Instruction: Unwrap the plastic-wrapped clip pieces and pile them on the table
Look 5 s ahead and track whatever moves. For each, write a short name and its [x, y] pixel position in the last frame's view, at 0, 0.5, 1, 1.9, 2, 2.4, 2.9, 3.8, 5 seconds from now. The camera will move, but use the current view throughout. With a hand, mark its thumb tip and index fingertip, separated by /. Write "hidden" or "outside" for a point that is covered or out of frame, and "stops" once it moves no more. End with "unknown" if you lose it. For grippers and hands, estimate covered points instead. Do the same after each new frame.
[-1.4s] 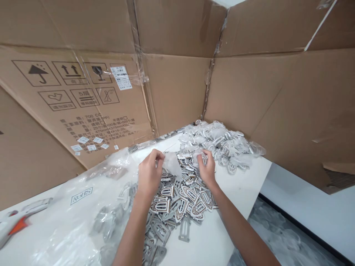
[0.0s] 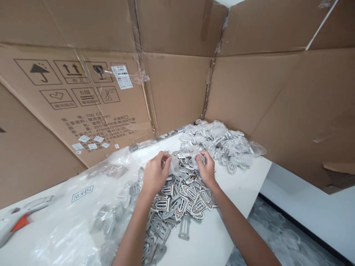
clear plastic wrapper: [198, 157] [197, 158] [196, 158] [190, 160] [189, 163] [187, 161] [174, 157] [169, 161] [179, 171]
metal clip: [199, 159] [197, 159] [197, 159] [191, 162] [190, 170] [187, 164] hidden hidden hidden
clear plastic wrapper: hidden hidden hidden hidden hidden hidden hidden [225, 152] [190, 155]
metal clip: hidden hidden hidden hidden hidden hidden hidden [225, 152] [192, 155]
left hand: [171, 159]/[172, 162] [171, 170]/[170, 171] [170, 156]/[168, 160] [204, 185]/[206, 190] [186, 167]/[187, 168] [185, 159]/[185, 164] [169, 155]/[170, 156] [168, 158]/[165, 163] [175, 187]/[169, 175]
right hand: [198, 155]/[197, 155] [196, 155]/[196, 155] [196, 156]/[196, 155] [191, 158]/[190, 161] [190, 158]/[189, 160] [190, 160]/[191, 155] [204, 153]/[202, 153] [223, 150]/[223, 147] [200, 153]/[199, 161]

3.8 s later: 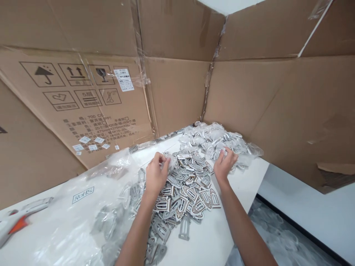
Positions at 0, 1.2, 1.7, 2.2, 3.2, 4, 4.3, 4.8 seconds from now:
clear plastic wrapper: [170, 162] [179, 171] [177, 168] [176, 158] hidden hidden hidden hidden
clear plastic wrapper: [224, 153] [190, 156] [190, 157] [194, 158] [183, 157] [182, 149] [267, 236] hidden
metal clip: [224, 153] [192, 156] [192, 157] [194, 159] [189, 157] hidden hidden hidden
left hand: [168, 159]/[165, 163] [175, 188]/[170, 176] [179, 167]/[171, 173] [166, 151]/[165, 156] [176, 160]/[175, 163] [174, 153]/[176, 158] [234, 249]/[237, 224] [186, 162]/[184, 158]
right hand: [222, 152]/[222, 148] [199, 154]/[198, 162] [199, 154]/[198, 161] [202, 154]/[199, 160] [202, 153]/[198, 154] [207, 151]/[213, 149] [209, 151]/[213, 150] [195, 155]/[194, 155]

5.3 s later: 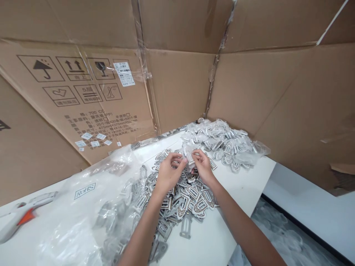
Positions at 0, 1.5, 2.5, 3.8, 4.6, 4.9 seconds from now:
clear plastic wrapper: [187, 154] [180, 158] [225, 166] [238, 249] stops
clear plastic wrapper: hidden [217, 145] [206, 145] [185, 155] [177, 160] [161, 154]
metal clip: hidden [217, 145] [205, 148] [185, 159] hidden hidden
left hand: [186, 160]/[182, 158] [180, 162]/[177, 166] [216, 200]/[222, 194] [179, 156]/[179, 156] [168, 152]/[168, 156] [156, 149]/[157, 152]
right hand: [190, 155]/[191, 155] [214, 146]/[217, 145] [206, 149]/[205, 147] [186, 161]/[182, 161] [214, 154]/[217, 150] [213, 156]/[219, 150]

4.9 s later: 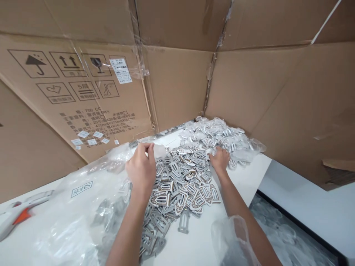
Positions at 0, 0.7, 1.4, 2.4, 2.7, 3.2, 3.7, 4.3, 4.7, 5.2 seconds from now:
clear plastic wrapper: [233, 241] [233, 241] [242, 247] hidden hidden hidden hidden hidden hidden hidden
clear plastic wrapper: [159, 151] [162, 148] [245, 228] hidden hidden hidden hidden hidden hidden hidden
clear plastic wrapper: hidden [217, 148] [213, 150] [193, 165] [190, 160] [180, 159] [231, 161] [265, 200] hidden hidden
metal clip: hidden [217, 148] [213, 151] [195, 168] [192, 159] hidden hidden hidden hidden hidden
clear plastic wrapper: hidden hidden hidden hidden hidden hidden hidden [189, 150] [183, 152] [176, 153]
left hand: [154, 147]/[154, 150] [163, 146]/[165, 147] [240, 230]/[240, 228] [193, 168]/[193, 163] [191, 166]/[189, 161] [176, 154]/[177, 156] [225, 197]/[232, 186] [187, 159]/[184, 151] [182, 155]/[184, 156] [170, 148]/[170, 151]
right hand: [211, 154]/[216, 148] [216, 151]/[217, 144] [211, 147]/[214, 143] [191, 160]/[191, 155] [191, 157]/[191, 155] [192, 147]/[192, 143] [192, 150]/[192, 145] [195, 151]/[193, 150] [189, 156]/[189, 153] [215, 152]/[217, 147]

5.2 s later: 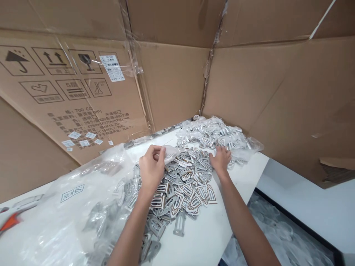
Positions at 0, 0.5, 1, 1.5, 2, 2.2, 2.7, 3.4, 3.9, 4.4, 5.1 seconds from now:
clear plastic wrapper: [171, 154] [169, 158] [164, 158] [174, 164] [168, 156] [168, 152] [193, 158] [286, 223] hidden hidden hidden
clear plastic wrapper: hidden [206, 144] [211, 144] [195, 151] [200, 147] [197, 150] [199, 156] [299, 238] hidden hidden hidden
metal clip: hidden [206, 144] [211, 144] [196, 151] [200, 149] [197, 152] [199, 158] hidden hidden hidden hidden
clear plastic wrapper: hidden hidden hidden hidden hidden hidden hidden hidden hidden [205, 148] [199, 158]
metal clip: hidden hidden hidden hidden hidden hidden hidden hidden hidden [206, 149] [201, 159]
left hand: [165, 149]/[165, 152] [167, 149]/[166, 153] [171, 159]/[170, 153] [174, 165]/[173, 165] [160, 148]/[161, 150] [156, 147]/[154, 146] [194, 171]/[189, 166] [268, 237]/[267, 218] [210, 212]/[211, 201] [197, 178]/[196, 179] [200, 165]/[195, 163]
right hand: [212, 151]/[214, 147] [204, 146]/[207, 141] [210, 142]/[208, 139] [200, 144]/[198, 147] [203, 143]/[205, 142] [202, 144]/[203, 143] unknown

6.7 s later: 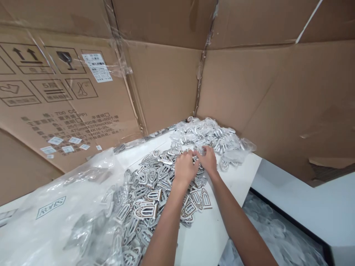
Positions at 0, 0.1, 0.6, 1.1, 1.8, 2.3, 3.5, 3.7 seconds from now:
clear plastic wrapper: [200, 151] [201, 153] [195, 149] [188, 147] [190, 153] [189, 153] [189, 139] [186, 145]
left hand: [199, 161]/[197, 158] [200, 163]/[198, 161] [195, 150]/[191, 147] [183, 148]/[185, 144] [192, 160]/[187, 155] [183, 156]/[186, 155] [179, 139]/[178, 142] [172, 142]/[172, 140]
right hand: [199, 150]/[203, 148] [200, 150]/[203, 150] [202, 147]/[201, 146] [196, 148]/[195, 145] [197, 152]/[196, 152] [197, 153]/[195, 146] [205, 144]/[203, 146] [206, 142]/[204, 144]

